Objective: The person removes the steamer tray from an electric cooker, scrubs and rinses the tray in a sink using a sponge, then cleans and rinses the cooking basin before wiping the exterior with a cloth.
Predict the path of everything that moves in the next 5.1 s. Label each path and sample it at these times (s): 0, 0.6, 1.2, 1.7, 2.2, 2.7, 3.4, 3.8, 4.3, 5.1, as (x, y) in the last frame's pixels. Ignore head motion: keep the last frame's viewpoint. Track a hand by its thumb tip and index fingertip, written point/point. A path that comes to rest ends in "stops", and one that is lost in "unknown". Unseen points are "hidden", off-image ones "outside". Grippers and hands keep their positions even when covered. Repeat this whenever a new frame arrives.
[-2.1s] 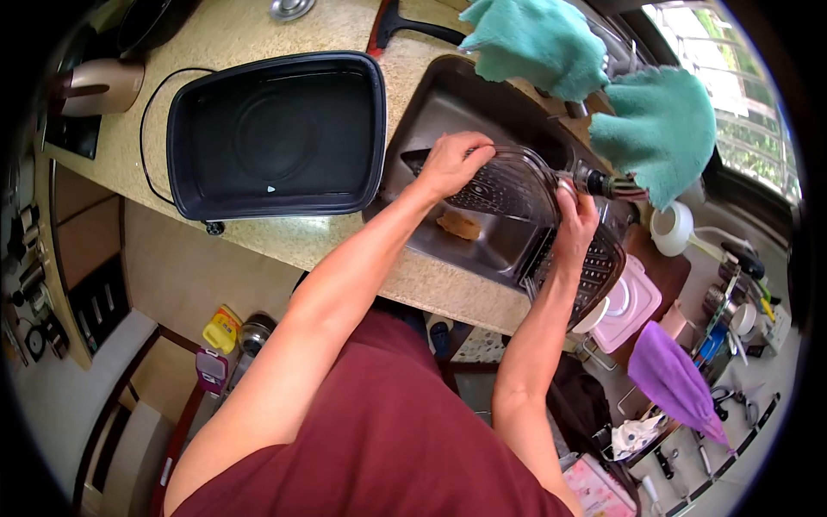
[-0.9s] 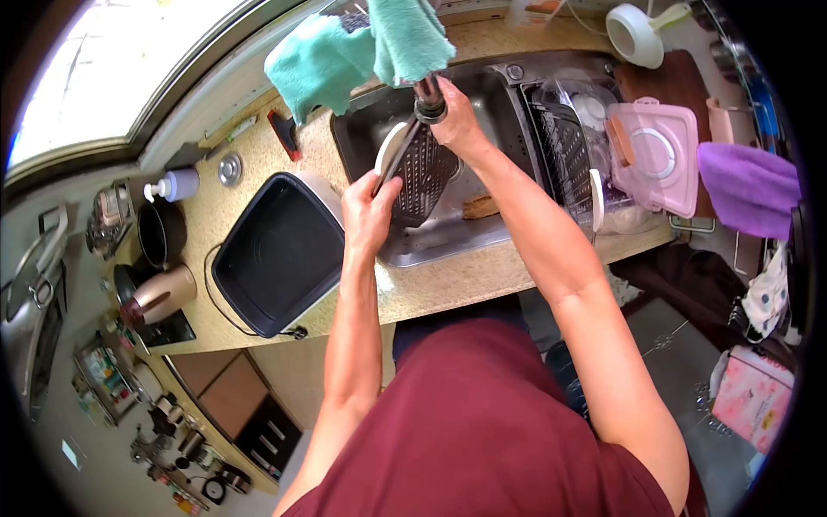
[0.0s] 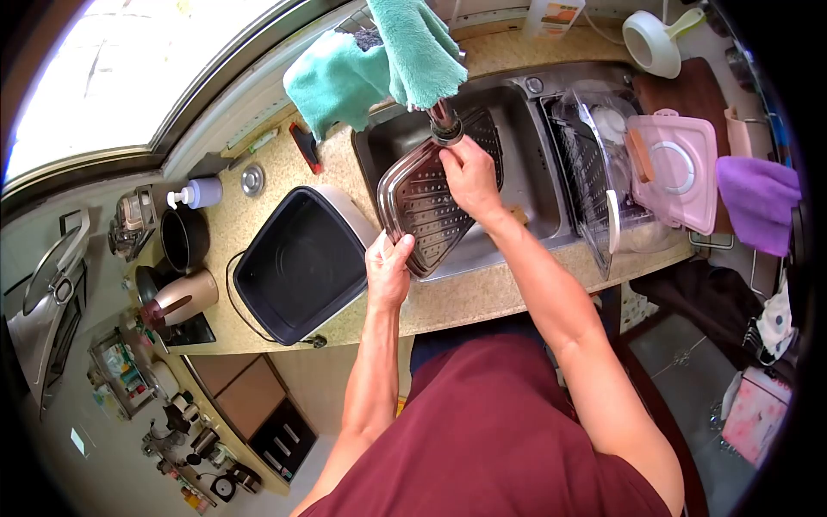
perforated steel steamer tray with white handles: (439, 194) (456, 191) (434, 210) (460, 188) (465, 169) (461, 184) (458, 164) (445, 189) (441, 194) (446, 178)
left hand: (410, 235)/(412, 222) (423, 224)/(421, 210) (404, 255)/(402, 232) (425, 261)/(427, 254) (431, 239)/(428, 243) (453, 184)/(449, 191) (442, 176)/(441, 159) (426, 211)/(418, 188) (414, 215)/(412, 202) (396, 206)/(386, 184)
right hand: (443, 147)/(440, 137) (431, 160)/(429, 152) (451, 124)/(453, 125) (497, 85)/(498, 94) (486, 65)/(493, 74) (436, 122)/(443, 111) (428, 157)/(458, 114) (432, 102)/(431, 95) (434, 128)/(438, 119) (453, 171)/(463, 146)

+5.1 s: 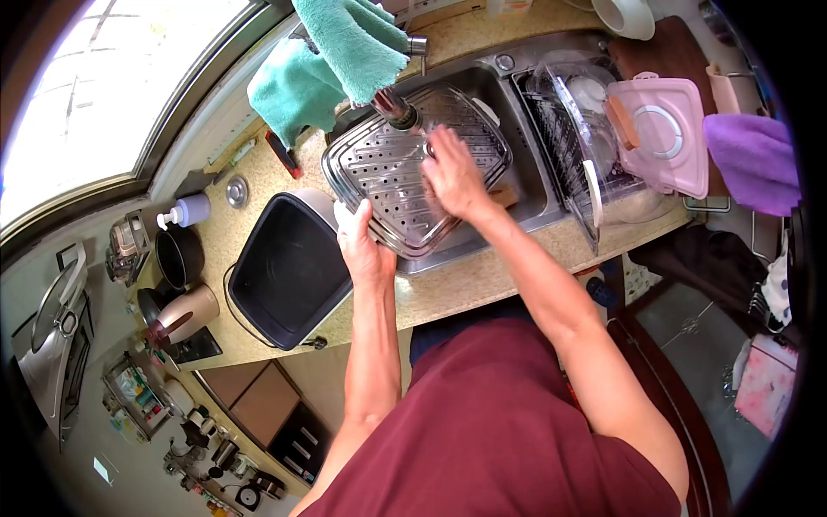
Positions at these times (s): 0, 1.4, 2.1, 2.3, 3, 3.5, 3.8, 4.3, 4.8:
perforated steel steamer tray with white handles: (417, 168) (401, 186) (418, 187) (425, 181) (398, 173) (397, 170) (415, 174) (432, 179) (409, 167)
left hand: (369, 202)/(358, 181) (340, 228)/(334, 213) (351, 216)/(347, 200) (357, 207)/(353, 189) (338, 215)/(326, 197) (342, 215)/(332, 196) (353, 209)/(346, 194) (372, 206)/(363, 185) (365, 201)/(356, 183)
right hand: (426, 159)/(436, 132) (445, 109)/(449, 89) (415, 122)/(412, 112) (383, 153)/(378, 131) (427, 169)/(436, 118) (466, 153)/(474, 129) (430, 144)/(445, 115) (391, 143)/(396, 113) (468, 162)/(477, 155)

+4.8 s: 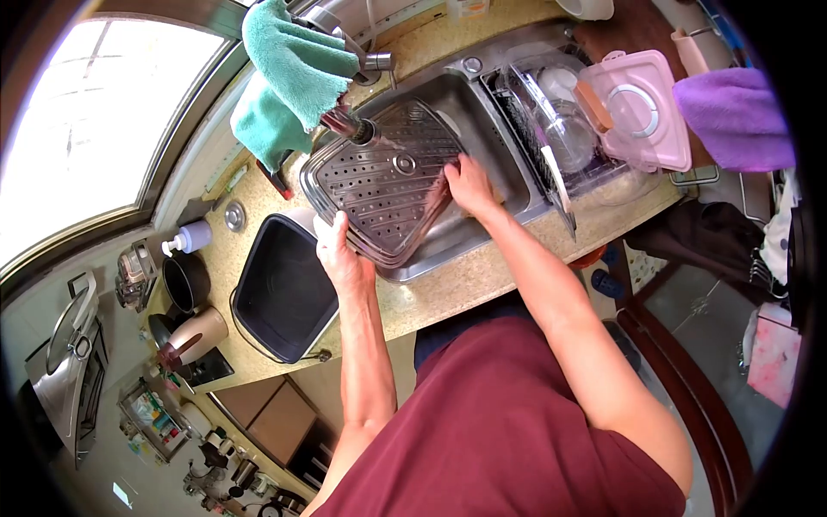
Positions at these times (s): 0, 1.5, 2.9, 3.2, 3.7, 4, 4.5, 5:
perforated steel steamer tray with white handles: (385, 178) (398, 193) (411, 180) (388, 172) (385, 192) (387, 199) (390, 205) (410, 210)
left hand: (342, 214)/(333, 198) (333, 206)/(329, 186) (404, 117)/(386, 98) (359, 167)/(359, 165) (344, 213)/(353, 212) (345, 227)/(350, 218) (341, 241)/(341, 229) (372, 250)/(370, 235)
right hand: (446, 167)/(455, 159) (472, 147)/(473, 138) (465, 160)/(449, 152) (412, 121)/(402, 121) (364, 141)/(369, 146) (375, 114)/(375, 121) (381, 87)/(377, 88) (443, 155)/(442, 144)

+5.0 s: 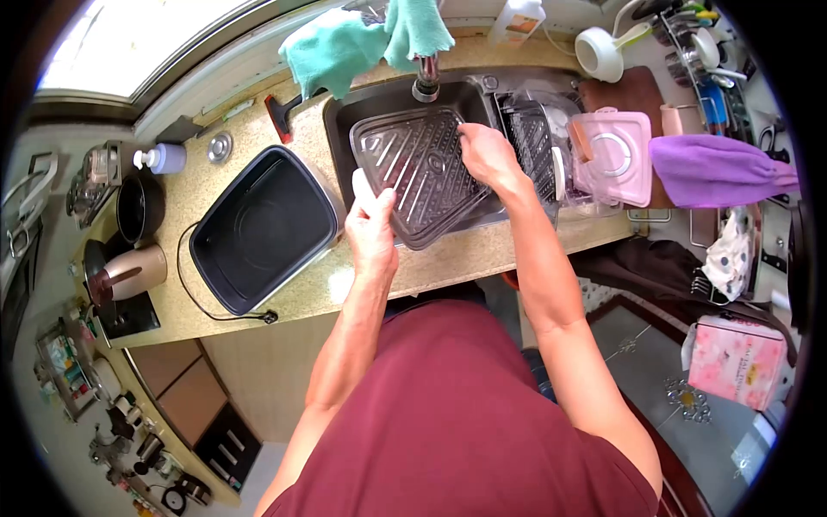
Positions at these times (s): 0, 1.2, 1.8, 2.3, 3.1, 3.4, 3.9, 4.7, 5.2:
perforated steel steamer tray with white handles: (424, 172) (539, 154) (489, 132) (510, 189) (546, 170) (532, 145) stops
perforated steel steamer tray with white handles: (538, 153) hidden (539, 164) (546, 159) (570, 177) (563, 171) (547, 141) stops
left hand: (388, 192)/(386, 181) (564, 211)/(533, 176) (442, 167)/(459, 149) (497, 204)/(529, 210) (569, 128)/(594, 96) (537, 115)/(566, 75) (421, 189)/(421, 168) (399, 194)/(395, 181) (404, 156)/(415, 171)
right hand: (465, 135)/(463, 129) (547, 142)/(538, 119) (560, 160)/(555, 108) (568, 146)/(564, 107) (567, 139)/(557, 123) (570, 139)/(562, 128) (444, 166)/(433, 165) (430, 186)/(427, 175) (422, 152)/(422, 167)

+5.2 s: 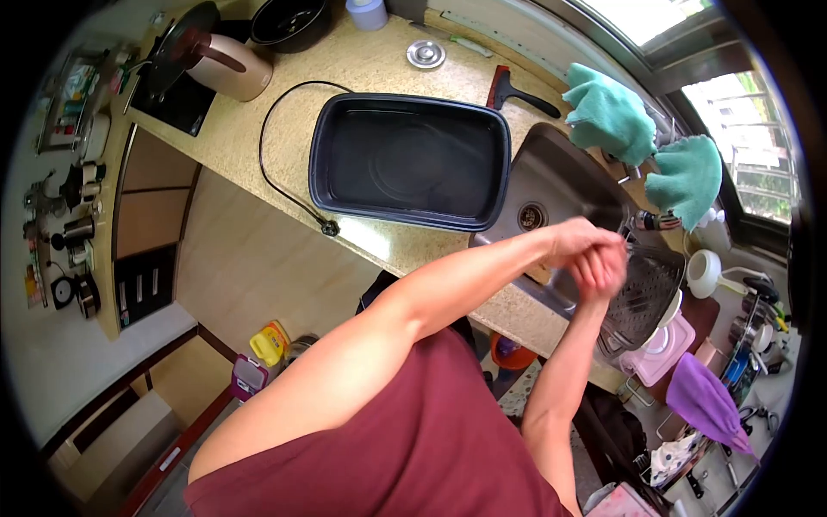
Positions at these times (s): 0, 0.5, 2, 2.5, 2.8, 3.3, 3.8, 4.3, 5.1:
white electric cooker with black basin: (410, 162) (410, 162) (409, 158) (431, 172) (460, 196) (492, 226) (508, 234) (524, 238) (556, 235)
left hand: (597, 240)/(588, 253) (385, 75)/(397, 65) (315, 140)/(326, 133) (331, 138)/(344, 132) (356, 147)/(370, 142) (405, 155)/(413, 154) (445, 152)/(448, 160) (496, 147)/(487, 165) (613, 152)/(580, 148)
right hand: (600, 244)/(589, 251) (527, 223)/(523, 213) (507, 188)/(504, 173) (532, 222)/(529, 200) (556, 255)/(554, 231) (568, 283)/(562, 262) (571, 281)/(553, 267) (573, 275)/(553, 264) (575, 269)/(551, 263)

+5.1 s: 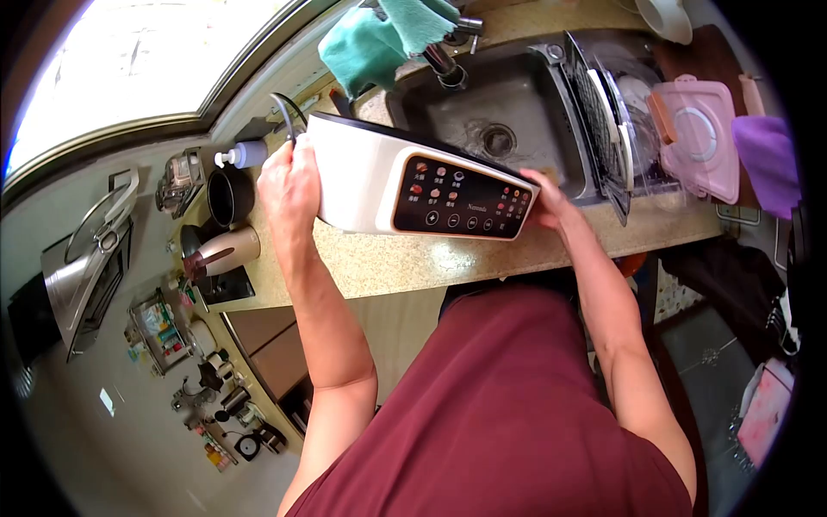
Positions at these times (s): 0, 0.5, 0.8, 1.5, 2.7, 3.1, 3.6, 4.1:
white electric cooker with black basin: (420, 184) (412, 201) (401, 196) (404, 171) (424, 158) (430, 158) (431, 160) (435, 164)
left hand: (301, 136)/(306, 152) (287, 188)/(296, 195) (289, 241)/(308, 233) (343, 221)/(353, 210) (359, 201)/(358, 183) stops
right hand: (522, 166)/(498, 183) (520, 158)/(501, 174) (506, 130)/(486, 132) (490, 120)/(477, 109) (510, 91)/(494, 102) (519, 98)/(502, 109) (522, 100)/(506, 108) (521, 91)/(513, 96)

